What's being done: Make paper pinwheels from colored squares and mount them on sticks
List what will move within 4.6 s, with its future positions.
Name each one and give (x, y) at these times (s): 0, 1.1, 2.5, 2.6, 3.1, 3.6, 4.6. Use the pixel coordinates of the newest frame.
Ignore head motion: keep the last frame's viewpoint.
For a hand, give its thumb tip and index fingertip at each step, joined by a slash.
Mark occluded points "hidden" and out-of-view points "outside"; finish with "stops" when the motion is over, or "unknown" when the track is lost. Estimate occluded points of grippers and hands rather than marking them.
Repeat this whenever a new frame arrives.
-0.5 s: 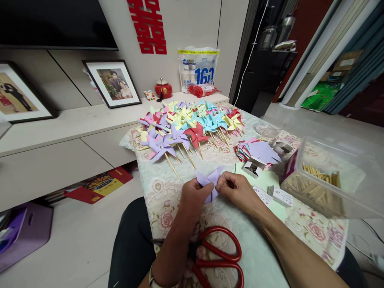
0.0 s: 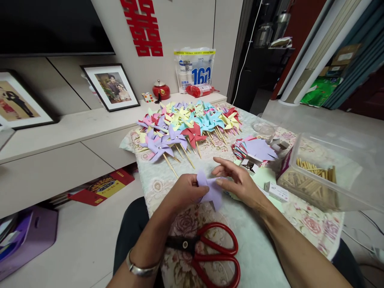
purple paper pinwheel: (211, 189) (214, 188) (204, 178) (204, 178) (203, 179) (201, 180) (205, 180)
left hand: (211, 190)/(209, 192) (215, 191)/(216, 189) (204, 176)/(206, 175) (204, 176)/(206, 175) (204, 176)/(204, 173) (206, 178)/(206, 175) (209, 181)/(210, 180)
right hand: (217, 180)/(214, 159) (217, 192)/(209, 163) (217, 181)/(212, 161) (217, 182)/(210, 163) (217, 184)/(207, 171) (214, 190)/(206, 190) (211, 186)/(213, 191)

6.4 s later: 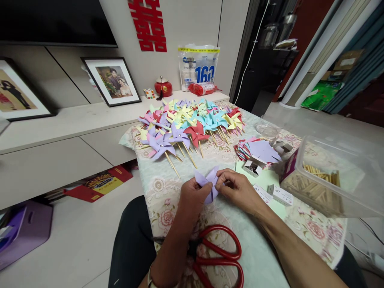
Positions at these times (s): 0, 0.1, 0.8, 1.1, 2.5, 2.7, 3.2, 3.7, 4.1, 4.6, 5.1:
purple paper pinwheel: (209, 182) (210, 182) (208, 182) (210, 173) (226, 166) (227, 167) (228, 166) (229, 168) stops
left hand: (214, 183)/(212, 184) (215, 183)/(213, 185) (216, 182)/(213, 182) (215, 171)/(211, 174) (229, 164)/(226, 166) (229, 164)/(227, 166) (231, 165)/(229, 166) (232, 165)/(231, 166) (234, 166)/(234, 167) stops
right hand: (217, 186)/(218, 190) (218, 186)/(219, 191) (216, 185)/(217, 187) (243, 168)/(241, 171) (263, 171)/(254, 172) (264, 170)/(256, 171) (263, 170)/(256, 172) (258, 170)/(255, 175) (256, 170)/(253, 176) stops

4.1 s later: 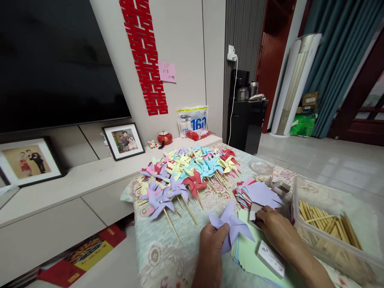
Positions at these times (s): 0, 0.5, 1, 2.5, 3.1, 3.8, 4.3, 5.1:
small metal pin: hidden hidden hidden hidden hidden (247, 217) (235, 225) (233, 225)
left hand: (232, 223)/(234, 223) (233, 224)/(236, 224) (232, 225)/(235, 223) (232, 224)/(239, 225) (231, 225)/(238, 226) (231, 220)/(230, 218) (230, 221)/(227, 216) (234, 224)/(231, 221)
right hand: (261, 220)/(260, 228) (262, 220)/(259, 228) (260, 221)/(259, 229) (238, 224)/(242, 234) (239, 223)/(242, 235) (248, 216)/(249, 220) (239, 223)/(238, 231) (235, 222)/(235, 228)

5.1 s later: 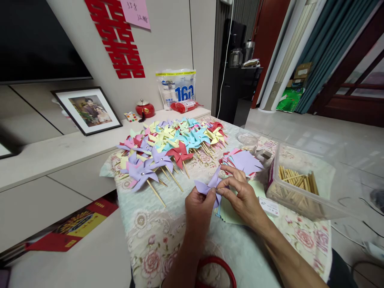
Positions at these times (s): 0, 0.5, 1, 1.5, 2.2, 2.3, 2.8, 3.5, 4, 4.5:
purple paper pinwheel: (211, 187) (211, 187) (211, 188) (212, 188) (216, 190) (216, 190) (217, 190) (219, 191) (219, 194) (207, 209)
left hand: (217, 188)/(215, 186) (217, 189)/(215, 188) (217, 190)/(215, 191) (217, 190)/(214, 193) (219, 191)/(216, 189) (220, 191)/(216, 190) (222, 192)/(217, 190) (226, 191)/(223, 183) (221, 192)/(220, 185) (208, 208)/(206, 207)
right hand: (218, 187)/(218, 192) (219, 187)/(219, 192) (219, 187)/(219, 193) (218, 188)/(219, 191) (219, 188)/(221, 166) (219, 188)/(221, 166) (221, 189)/(221, 167) (220, 188)/(219, 172) (238, 194)/(241, 176) (232, 206)/(230, 188)

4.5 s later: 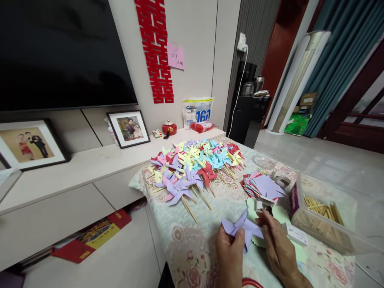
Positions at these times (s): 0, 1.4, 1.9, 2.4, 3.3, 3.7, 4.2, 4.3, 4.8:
purple paper pinwheel: (242, 228) (246, 242) (246, 247) (259, 269) outside outside outside outside outside
wooden stick: hidden hidden hidden hidden (260, 285) outside outside outside outside
left hand: (245, 227)/(240, 226) (251, 242)/(240, 235) (253, 247)/(240, 240) unknown

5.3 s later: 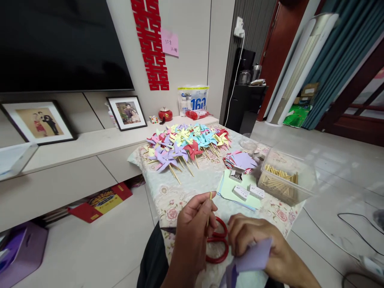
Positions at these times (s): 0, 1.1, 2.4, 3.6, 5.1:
purple paper pinwheel: (247, 261) (251, 240) (247, 239) stops
wooden stick: (211, 202) (230, 220) (230, 220) (228, 220) (230, 223)
left hand: (214, 198)/(215, 196) (231, 223)/(234, 225) (228, 223)/(234, 224) (226, 221)/(231, 224) (223, 227)/(232, 233)
right hand: (245, 257)/(241, 265) (248, 224)/(240, 230) (242, 225)/(238, 229) (242, 224)/(236, 229) (242, 226)/(239, 229)

